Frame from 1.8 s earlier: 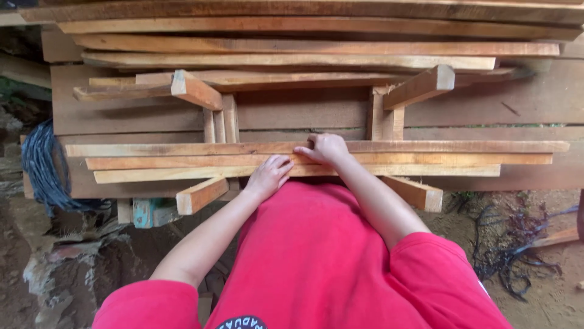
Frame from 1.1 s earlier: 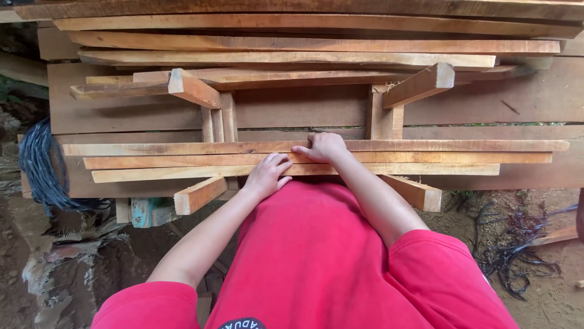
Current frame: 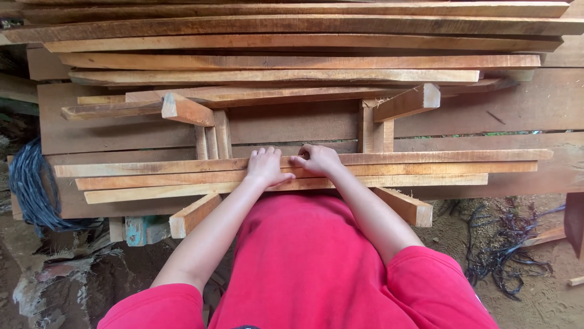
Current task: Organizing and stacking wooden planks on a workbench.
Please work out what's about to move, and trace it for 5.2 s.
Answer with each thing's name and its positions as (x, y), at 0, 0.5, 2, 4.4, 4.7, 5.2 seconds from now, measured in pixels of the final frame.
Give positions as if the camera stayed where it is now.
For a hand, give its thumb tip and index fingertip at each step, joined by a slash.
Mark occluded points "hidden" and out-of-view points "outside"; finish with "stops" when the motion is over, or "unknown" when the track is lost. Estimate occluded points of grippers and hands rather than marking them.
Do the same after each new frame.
dark plank with pointed end: (287, 97) (290, 100) (288, 103) (299, 77) stops
left hand: (291, 177)/(277, 158) (274, 115)/(268, 92) (259, 113)/(259, 95) outside outside (245, 8)/outside
right hand: (293, 159)/(301, 158) (312, 112)/(318, 91) (323, 113)/(322, 94) outside outside (345, 3)/outside

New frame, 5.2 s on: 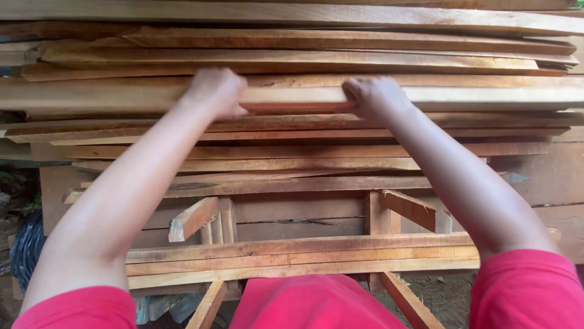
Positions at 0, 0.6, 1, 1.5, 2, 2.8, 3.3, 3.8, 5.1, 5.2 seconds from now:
long orange plank: (297, 109) (314, 165) stops
tapered orange-brown plank: (338, 40) (338, 40) (322, 35) (317, 118) (314, 156) stops
slightly bowed pale plank: (301, 15) (301, 15) (301, 15) (301, 15) outside (297, 132) (281, 161) stops
brown plank with bark edge: hidden hidden hidden hidden hidden hidden outside outside (284, 99) (283, 116)
long pale grey plank: hidden hidden hidden hidden hidden hidden outside outside (294, 86) (288, 103)
long whitish plank: hidden hidden hidden hidden hidden hidden hidden hidden (289, 81) (283, 97)
left hand: (241, 111)/(234, 98) (259, 35)/(231, 3) (251, 45)/(232, 27) (211, 126)/(201, 110) (227, 21)/outside (235, 103)/(228, 84) (262, 11)/outside (257, 18)/outside (243, 108)/(251, 72) (236, 123)/(245, 91)
right hand: (342, 108)/(354, 92) (322, 33)/(343, 16) (320, 50)/(337, 33) (292, 127)/(303, 105) (348, 16)/outside (359, 124)/(364, 107) outside (302, 10)/outside (310, 111)/(314, 84) (301, 126)/(304, 103)

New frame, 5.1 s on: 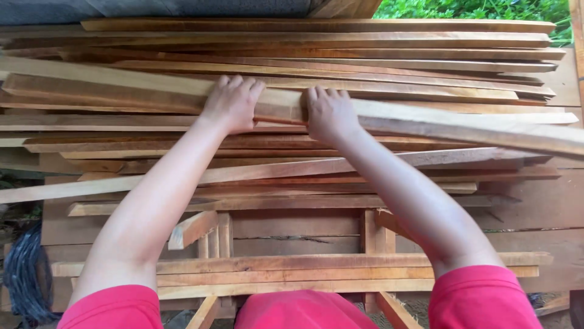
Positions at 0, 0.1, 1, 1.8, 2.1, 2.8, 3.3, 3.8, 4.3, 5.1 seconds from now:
brown plank with bark edge: (287, 111) (286, 127) (287, 146) (283, 160) (284, 201) (305, 247) (292, 237) (300, 235) (301, 253) (311, 264)
long pale grey plank: (297, 101) (291, 117) (292, 138) (295, 164) stops
long whitish plank: (292, 96) (286, 112) (292, 133) stops
left hand: (248, 120)/(256, 86) (241, 134)/(250, 104) (255, 162)/(257, 145) (251, 170)/(246, 148) (274, 204)/(266, 180) (283, 249)/(280, 231) (283, 240)/(281, 225) (294, 303)/(295, 275) (290, 289)/(294, 269) (280, 267)/(278, 249)
right hand: (312, 123)/(315, 98) (303, 137)/(306, 116) (316, 159)/(315, 136) (313, 167)/(315, 149) (293, 210)/(296, 189) (309, 257)/(311, 239) (305, 246)/(307, 230) (297, 234)/(302, 224) (295, 253)/(302, 241) (301, 271)/(305, 253)

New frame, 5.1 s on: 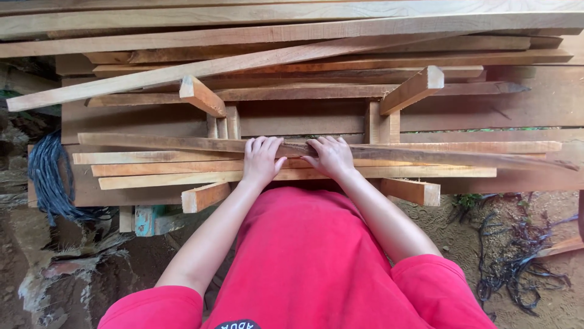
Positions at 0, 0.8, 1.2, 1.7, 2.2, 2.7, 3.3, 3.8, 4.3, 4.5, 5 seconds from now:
brown plank with bark edge: (315, 150) (303, 169) (304, 169) (299, 168) (301, 166) (299, 167) (301, 170) (296, 169) (299, 170) (299, 170) (297, 182)
left hand: (284, 160)/(282, 139) (280, 178)/(280, 162) (277, 178)/(279, 164) (278, 178)/(277, 162) (280, 176)/(282, 161) (282, 177)/(281, 161) (285, 176)/(281, 168) (280, 177)/(282, 161) (281, 180)/(284, 163) (286, 180)/(286, 163) (290, 130)/(287, 121)
right hand: (305, 159)/(309, 142) (314, 178)/(309, 163) (317, 178)/(312, 163) (314, 177)/(314, 160) (313, 176)/(311, 162) (309, 177)/(310, 161) (309, 180)/(315, 166) (306, 179)/(309, 163) (288, 148)/(307, 150) (287, 152)/(308, 148) (302, 116)/(309, 111)

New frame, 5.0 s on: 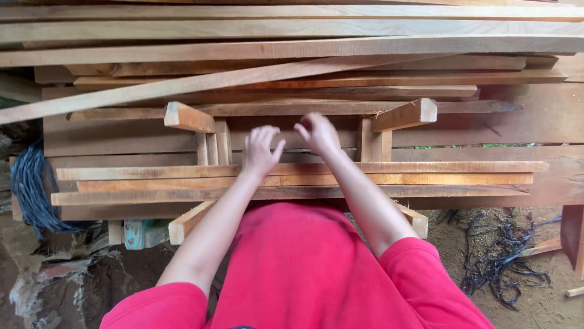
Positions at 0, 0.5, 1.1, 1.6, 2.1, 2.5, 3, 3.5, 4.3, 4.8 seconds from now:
slightly bowed pale plank: (283, 71) (287, 52) (280, 42) (292, 138) (290, 153) (300, 143) (286, 140) (293, 149) (301, 163) (301, 165)
left hand: (284, 142)/(280, 132) (249, 87)/(244, 66) (241, 73)/(235, 47) (237, 138)/(232, 115) (255, 148)/(254, 127) (263, 146)/(266, 129) (262, 148)/(266, 131) (265, 147)/(267, 139) (282, 196)/(270, 170) (280, 188)/(264, 165)
right hand: (296, 127)/(303, 122) (317, 83)/(320, 58) (314, 67)/(323, 38) (325, 132)/(329, 104) (336, 151)/(336, 128) (328, 148)/(328, 131) (323, 147)/(321, 133) (303, 147)/(307, 143) (295, 150)/(303, 141) (302, 162)/(307, 151)

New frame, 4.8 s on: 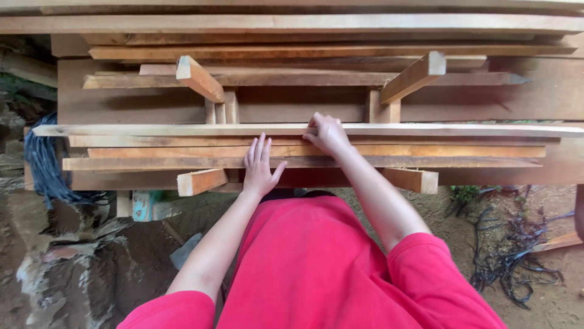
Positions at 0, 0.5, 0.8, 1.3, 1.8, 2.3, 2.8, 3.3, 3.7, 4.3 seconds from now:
slightly bowed pale plank: (308, 130) (304, 140) (301, 144) (300, 143) (306, 141) (302, 144) (296, 147) (298, 145) (298, 146) (290, 143)
left hand: (286, 164)/(270, 139) (286, 148)/(279, 132) (286, 153)/(278, 138) (283, 163)/(276, 137) (285, 162)/(277, 134) (281, 164)/(274, 131) (280, 167)/(273, 132) (280, 166)/(274, 132) (281, 165)/(275, 131) (279, 164)/(277, 137)
right hand: (309, 138)/(313, 127) (313, 151)/(311, 134) (313, 154)/(312, 137) (310, 134)/(316, 127) (310, 131)/(320, 130) (309, 145)/(310, 134) (303, 155)/(314, 143) (304, 148)/(306, 132) (303, 152)/(307, 141) (300, 151)/(305, 138)

